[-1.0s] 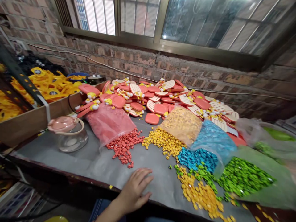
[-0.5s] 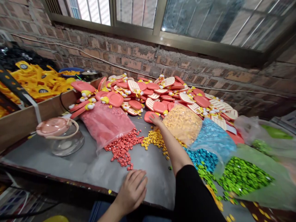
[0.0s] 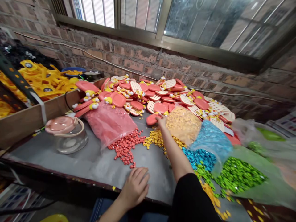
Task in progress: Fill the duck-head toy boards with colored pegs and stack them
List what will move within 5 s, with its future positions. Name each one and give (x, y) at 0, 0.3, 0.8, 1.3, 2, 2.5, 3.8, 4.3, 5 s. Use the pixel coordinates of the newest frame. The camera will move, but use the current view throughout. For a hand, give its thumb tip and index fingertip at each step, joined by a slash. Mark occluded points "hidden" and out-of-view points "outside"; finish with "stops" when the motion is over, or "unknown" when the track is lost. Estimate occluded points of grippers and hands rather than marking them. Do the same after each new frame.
duck-head toy board: (153, 120) (156, 142) (154, 178) (156, 177) (158, 176) (158, 176) (157, 177) (157, 176) (159, 179)
red peg: hidden hidden hidden hidden hidden hidden (149, 168) (149, 183) (149, 183)
left hand: (145, 182)/(150, 176) (146, 180)/(148, 171) (146, 179)/(147, 168) (150, 188)/(151, 170) (149, 188)/(152, 171) (148, 188)/(152, 171) (150, 190)/(151, 169) stops
right hand: (155, 116)/(157, 113) (164, 148)/(161, 141) (148, 158)/(145, 155) (147, 142)/(145, 141) (168, 157)/(167, 156) (159, 152)/(156, 153) (151, 169)/(149, 159) (165, 170)/(161, 177) (175, 170)/(181, 159)

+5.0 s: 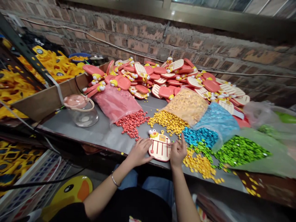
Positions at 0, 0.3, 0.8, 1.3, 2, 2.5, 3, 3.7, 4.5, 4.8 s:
red peg: hidden hidden hidden hidden (168, 136) (167, 142) (154, 144) hidden hidden hidden
left hand: (153, 156)/(155, 142) (153, 157)/(156, 143) (152, 153)/(156, 147) (151, 150)/(153, 144) (153, 155)/(154, 150) (153, 155)/(153, 152) (154, 157)/(155, 147) (153, 156)/(154, 149) stops
right hand: (175, 142)/(182, 134) (182, 145)/(187, 139) (180, 146)/(187, 141) (152, 116)/(151, 116) (170, 135)/(168, 135) (168, 143)/(167, 144) (154, 144)/(152, 138) (153, 130)/(151, 130) (168, 140)/(165, 140) (166, 143)/(162, 144)

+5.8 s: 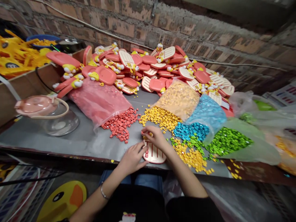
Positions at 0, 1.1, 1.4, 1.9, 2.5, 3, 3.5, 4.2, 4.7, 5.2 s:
yellow peg: hidden hidden hidden hidden (160, 145) (152, 158) stops
yellow peg: hidden hidden hidden hidden hidden hidden (167, 134) (162, 142) (154, 145) (152, 155)
left hand: (147, 160)/(148, 148) (148, 162)/(148, 145) (147, 162)/(148, 146) (148, 162)/(151, 148) (147, 162)/(151, 148) (146, 161)/(151, 149) (146, 161)/(155, 156) (146, 161)/(150, 147) (145, 162)/(150, 145) (147, 162)/(153, 151)
right hand: (144, 133)/(142, 134) (152, 144)/(149, 141) (165, 134)/(162, 136) (163, 139)/(160, 141) (161, 145)/(158, 146) (162, 134)/(160, 132) (165, 134)/(165, 133) (162, 143)/(161, 146) (156, 144)/(154, 143) (163, 131)/(160, 130)

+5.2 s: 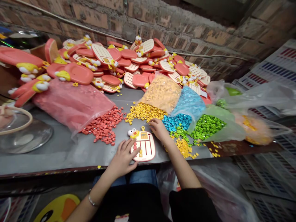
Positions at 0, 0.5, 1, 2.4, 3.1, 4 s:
yellow peg: hidden (149, 136) (144, 142) (140, 149) stops
right hand: (150, 126)/(147, 126) (149, 134)/(148, 136) (146, 141)/(144, 141) (151, 142)/(149, 143) (160, 133)/(157, 132) (151, 134)/(148, 136)

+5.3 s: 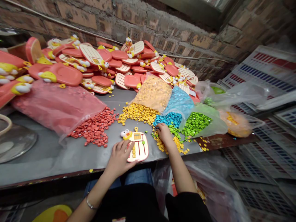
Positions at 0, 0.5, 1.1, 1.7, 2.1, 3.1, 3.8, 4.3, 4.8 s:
blue peg: hidden hidden (139, 141) (139, 153) stops
blue peg: hidden hidden hidden (154, 125) (150, 130) (138, 149) stops
left hand: (135, 158)/(135, 143) (136, 158)/(135, 143) (136, 158)/(135, 143) (135, 158)/(136, 144) (137, 159)/(141, 151) (135, 156)/(135, 141) (135, 156)/(138, 146) stops
right hand: (158, 128)/(155, 128) (142, 135)/(139, 136) (140, 141)/(138, 140) (156, 126)/(153, 126) (147, 131)/(145, 132) (152, 129)/(150, 128) (142, 135)/(141, 136) (139, 144)/(137, 140) unknown

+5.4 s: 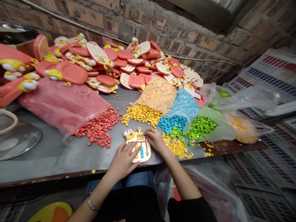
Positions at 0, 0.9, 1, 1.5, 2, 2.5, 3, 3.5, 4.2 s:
green peg: (150, 133) (150, 133) (150, 133) (151, 133) (146, 136) (146, 142) (146, 144) stops
right hand: (146, 135)/(143, 136) (143, 144)/(140, 145) (144, 146)/(141, 147) (153, 135)/(149, 135) (147, 138)/(144, 136) (146, 140)/(145, 142) (146, 135)/(143, 135) (154, 137)/(151, 137) (148, 134)/(146, 133)

